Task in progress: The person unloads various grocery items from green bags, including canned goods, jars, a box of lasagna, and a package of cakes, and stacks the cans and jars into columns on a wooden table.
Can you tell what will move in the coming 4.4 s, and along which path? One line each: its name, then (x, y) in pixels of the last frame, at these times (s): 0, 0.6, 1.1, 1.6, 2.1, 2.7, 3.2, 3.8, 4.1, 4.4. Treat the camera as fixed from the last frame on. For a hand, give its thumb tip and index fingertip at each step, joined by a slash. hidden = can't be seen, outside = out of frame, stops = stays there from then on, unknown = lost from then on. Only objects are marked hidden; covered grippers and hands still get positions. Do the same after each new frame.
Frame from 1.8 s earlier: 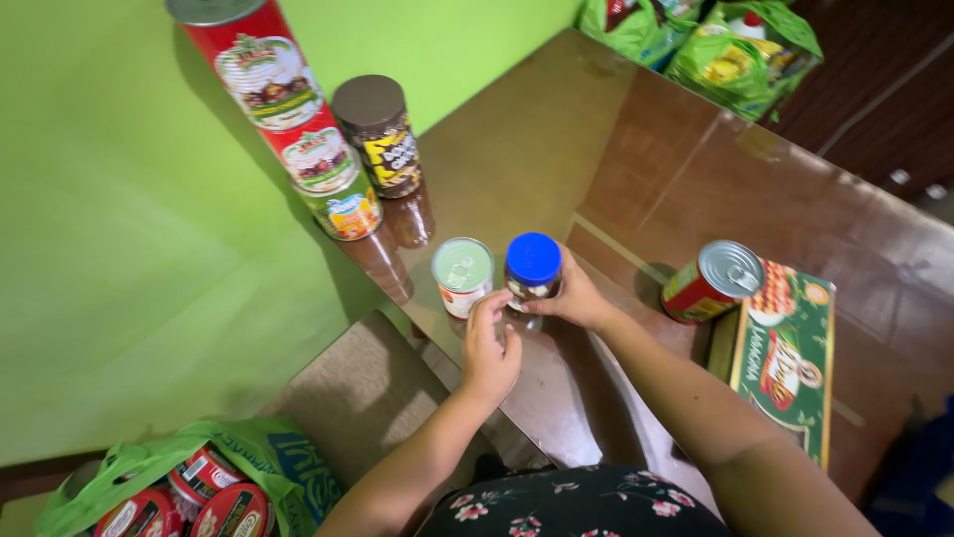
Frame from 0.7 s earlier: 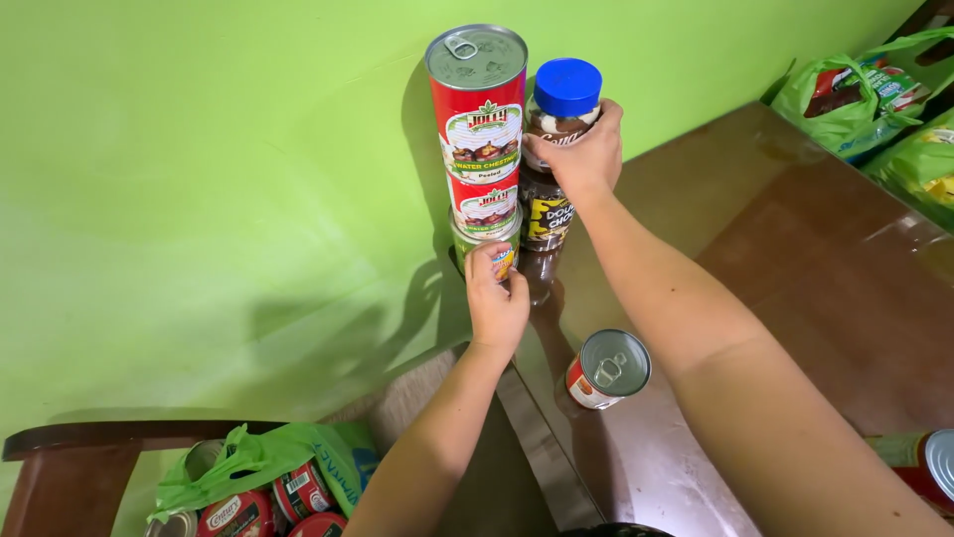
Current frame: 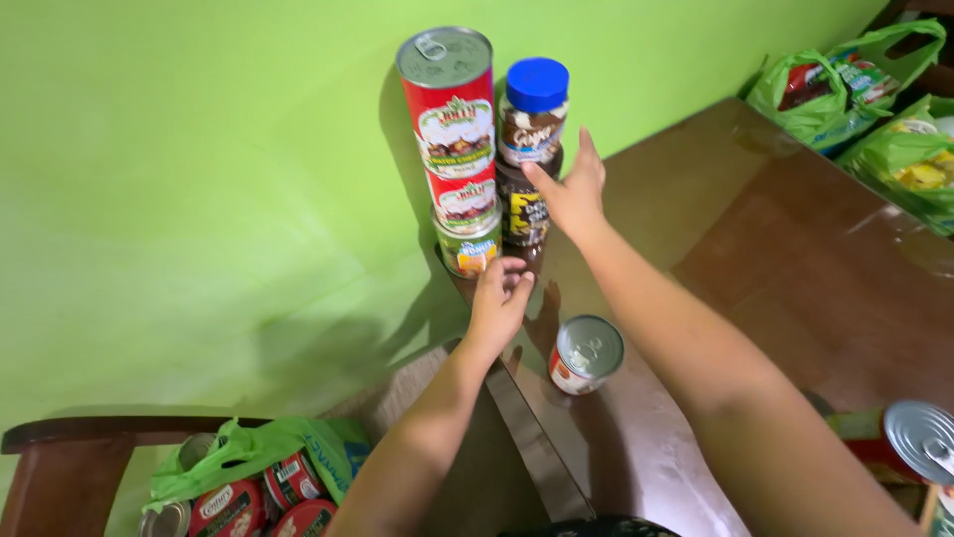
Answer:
red and yellow corn can: (584, 355) (580, 351) (600, 357) (637, 389) (607, 392) (602, 356) (789, 430) (805, 445) (801, 437) (755, 401)
red and yellow corn can: (902, 443) (902, 443) (861, 404) (745, 394) (714, 395) (676, 406) (662, 422) stops
left hand: (531, 278)/(520, 265) (591, 372)/(538, 312) (598, 355)/(555, 300) (633, 388)/(606, 318) (589, 387)/(587, 308) (573, 319)/(541, 281) (739, 401)/(691, 314) (742, 417)/(709, 320) (736, 421)/(702, 319) (687, 429)/(660, 351)
right hand: (527, 168)/(586, 128) (726, 421)/(741, 400) (788, 391)/(913, 409) (706, 390)/(781, 380) (674, 396)/(751, 367) (640, 421)/(694, 371) (627, 416)/(690, 374) (627, 417)/(690, 380) (631, 421)/(686, 377) (634, 426)/(682, 382)

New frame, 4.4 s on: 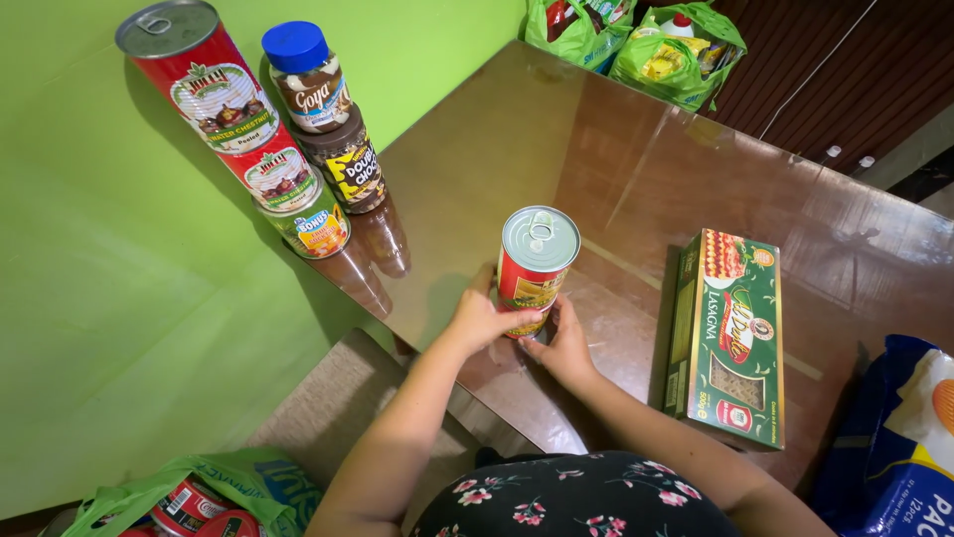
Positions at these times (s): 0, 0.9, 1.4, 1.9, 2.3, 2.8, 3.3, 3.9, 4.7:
red and yellow corn can: (537, 260) (470, 179) (431, 116) (399, 95) stops
red and yellow corn can: (526, 318) (470, 240) (437, 180) (418, 159) (418, 164) (405, 149) stops
red Century tuna can: (189, 506) (189, 506) (189, 506) (189, 506) (189, 506) (189, 506) (189, 506) (189, 506) (214, 477)
left hand: (539, 317)/(513, 265) (436, 285)/(413, 244) (425, 238)/(389, 202) (414, 226)/(384, 201) (412, 234)/(384, 203) (385, 290)/(368, 266) (229, 515)/(195, 505) outside outside
right hand: (520, 339)/(547, 290) (463, 247)/(490, 205) (425, 186)/(452, 154) (401, 166)/(417, 129) (405, 175)/(429, 139) (446, 258)/(444, 248) (270, 449)/(265, 450) outside/(198, 531) (215, 508)/(239, 466)

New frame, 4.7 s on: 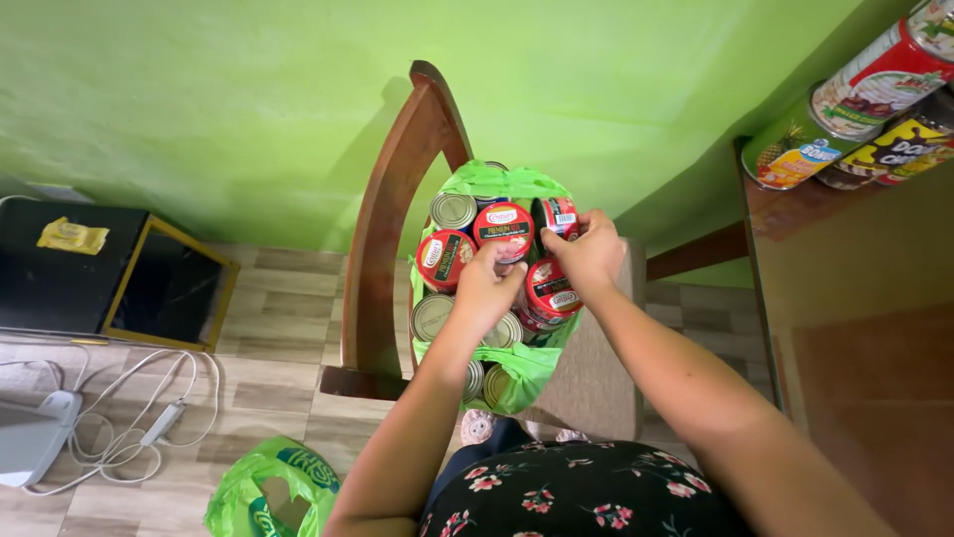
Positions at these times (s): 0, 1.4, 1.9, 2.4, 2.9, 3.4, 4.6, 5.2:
red Century tuna can: (558, 218) (834, 348) (818, 345) stops
red Century tuna can: (553, 286) (553, 286) (553, 286) (522, 268) (526, 259) (607, 242) (905, 356) (894, 349)
red Century tuna can: hidden hidden hidden hidden (513, 293) (521, 270) (773, 307) (769, 305)
left hand: (525, 266)/(516, 248) (763, 352)/(779, 319) (716, 322)/(716, 281) (489, 280)/(488, 243) (503, 290)/(480, 238) (513, 300)/(511, 240) (779, 333)/(765, 255) (782, 327)/(758, 260)
right hand: (546, 235)/(574, 229) (794, 356)/(898, 354) (777, 333)/(886, 318) (513, 302)/(538, 240) (515, 285)/(547, 242) (577, 271)/(631, 228) (836, 358)/(929, 364) (824, 354)/(914, 353)

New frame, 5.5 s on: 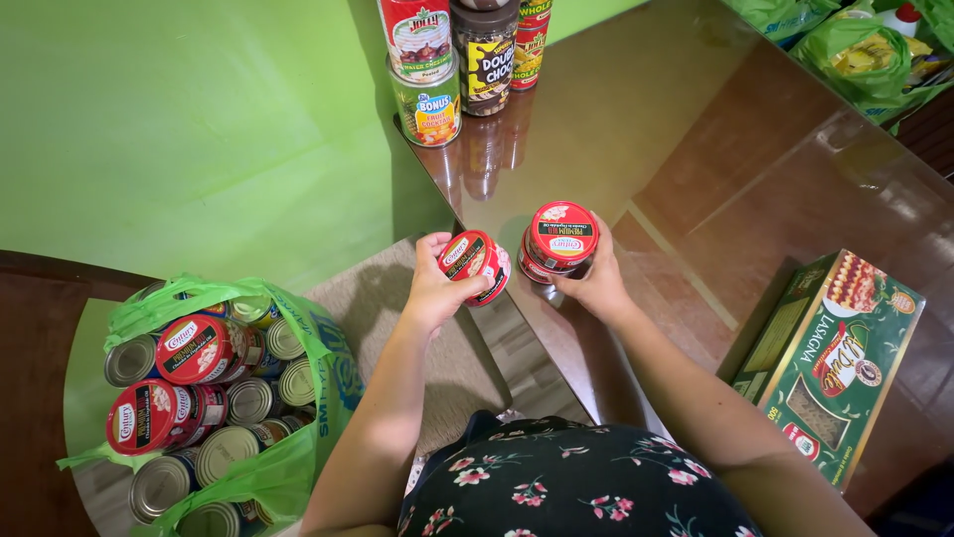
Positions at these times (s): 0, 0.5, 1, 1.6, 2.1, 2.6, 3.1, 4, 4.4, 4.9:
red Century tuna can: (563, 237) (556, 236) (559, 236) (553, 262) (551, 260) (558, 266) (558, 269) (555, 260) (556, 258) (563, 244)
red Century tuna can: (474, 265) (473, 267) (475, 259) (563, 218) (562, 219) (564, 227) (568, 227) (555, 219) (557, 215) (538, 203)
left hand: (488, 279)/(449, 235) (487, 282)/(448, 238) (493, 276)/(450, 233) (575, 250)/(552, 175) (576, 247)/(553, 172) (573, 260)/(544, 182) (578, 265)/(557, 188) (563, 248)/(536, 193) (568, 241)/(535, 189) (555, 228)/(515, 179)
right hand: (550, 278)/(592, 213) (541, 267)/(585, 217) (527, 267)/(586, 222) (542, 285)/(574, 233) (544, 286)/(571, 238) (537, 281)/(568, 232) (538, 280)/(569, 235) (545, 276)/(571, 218) (551, 277)/(578, 210) (533, 276)/(589, 233)

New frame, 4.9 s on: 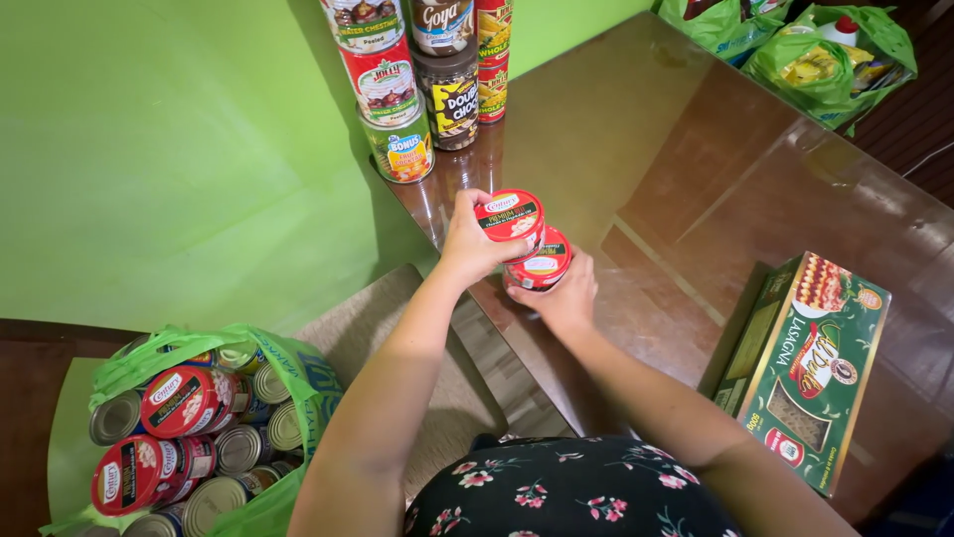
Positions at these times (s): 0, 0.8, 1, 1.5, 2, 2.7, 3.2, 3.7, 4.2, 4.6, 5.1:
red Century tuna can: (510, 221) (519, 216) (516, 215) (515, 216) (523, 226) (530, 233) (530, 235) (526, 232) (532, 231) (532, 229) (542, 227)
left hand: (528, 244)/(486, 199) (536, 240)/(495, 192) (533, 240)/(491, 192) (532, 241)/(490, 193) (536, 256)/(501, 201) (536, 267)/(511, 197) (523, 287)/(500, 222) (527, 282)/(509, 219) (529, 280)/(516, 215) (507, 285)/(490, 226) (525, 289)/(499, 240)
right hand: (512, 292)/(563, 246) (539, 291)/(548, 228) (511, 287)/(555, 231) (533, 294)/(548, 227) (514, 290)/(540, 230) (519, 291)/(541, 232) (514, 300)/(539, 254) (515, 298)/(545, 246) (530, 300)/(549, 246) (533, 301)/(552, 240) (529, 284)/(555, 228)

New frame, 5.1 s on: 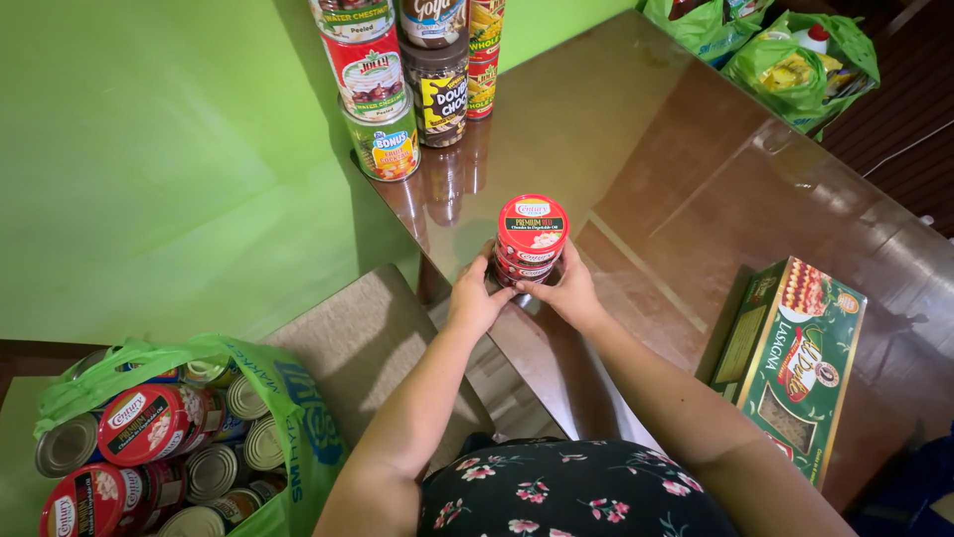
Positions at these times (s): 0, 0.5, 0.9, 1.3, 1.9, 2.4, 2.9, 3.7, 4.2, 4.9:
red Century tuna can: (523, 279) (522, 279) (518, 282) (517, 280) (531, 271) (532, 280) (530, 278) (526, 279) (518, 279) (489, 285)
red Century tuna can: (528, 261) (526, 261) (523, 262) (524, 260) (536, 254) (540, 262) (536, 261) (531, 261) (523, 260) (501, 260)
left hand: (515, 291)/(489, 241) (515, 290)/(489, 244) (509, 298)/(487, 240) (505, 297)/(487, 252) (519, 271)/(492, 232) (545, 253)/(524, 189) (544, 253)/(513, 216) (538, 249)/(491, 200) (497, 240)/(495, 226) (240, 380)/(224, 371)
right hand: (519, 286)/(546, 230) (514, 286)/(547, 229) (523, 287)/(546, 229) (529, 290)/(542, 233) (555, 278)/(560, 238) (531, 281)/(555, 226) (522, 281)/(549, 228) (520, 280)/(552, 227) (513, 281)/(539, 235) (283, 368)/(278, 354)

